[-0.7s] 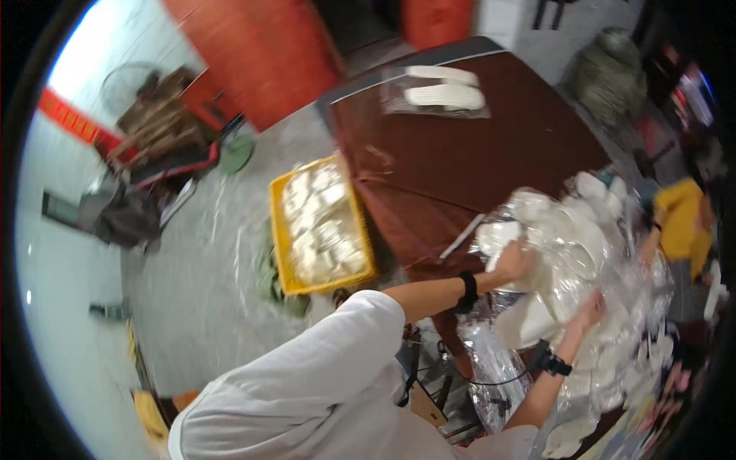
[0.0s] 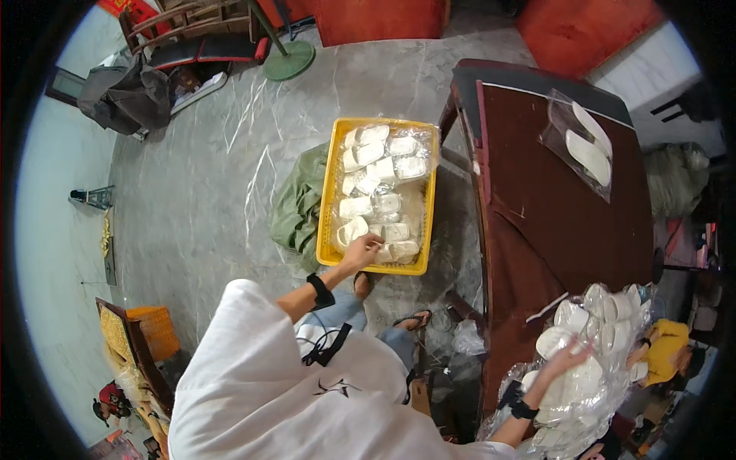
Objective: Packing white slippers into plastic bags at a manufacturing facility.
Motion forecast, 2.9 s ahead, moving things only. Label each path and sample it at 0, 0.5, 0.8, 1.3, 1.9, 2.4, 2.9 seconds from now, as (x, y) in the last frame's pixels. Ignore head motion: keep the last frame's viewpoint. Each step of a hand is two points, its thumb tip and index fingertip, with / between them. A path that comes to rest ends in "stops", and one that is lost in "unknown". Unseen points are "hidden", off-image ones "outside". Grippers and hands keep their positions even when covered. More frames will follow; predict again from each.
bundle of white slippers in plastic bags: (377, 168) (377, 168) (377, 168) (386, 166) (383, 162) (378, 166) (356, 171)
left hand: (379, 246)/(382, 241) (356, 201)/(345, 184) (367, 175)/(352, 149) (386, 160)/(375, 138) (379, 152)/(372, 135) (373, 164)/(372, 154) (346, 182)/(341, 171)
right hand: (577, 337)/(588, 340) (416, 203)/(420, 208) (420, 179)/(426, 182) (423, 171)/(422, 172) (406, 164)/(404, 167) (383, 186)/(383, 183) (363, 196)/(368, 180)

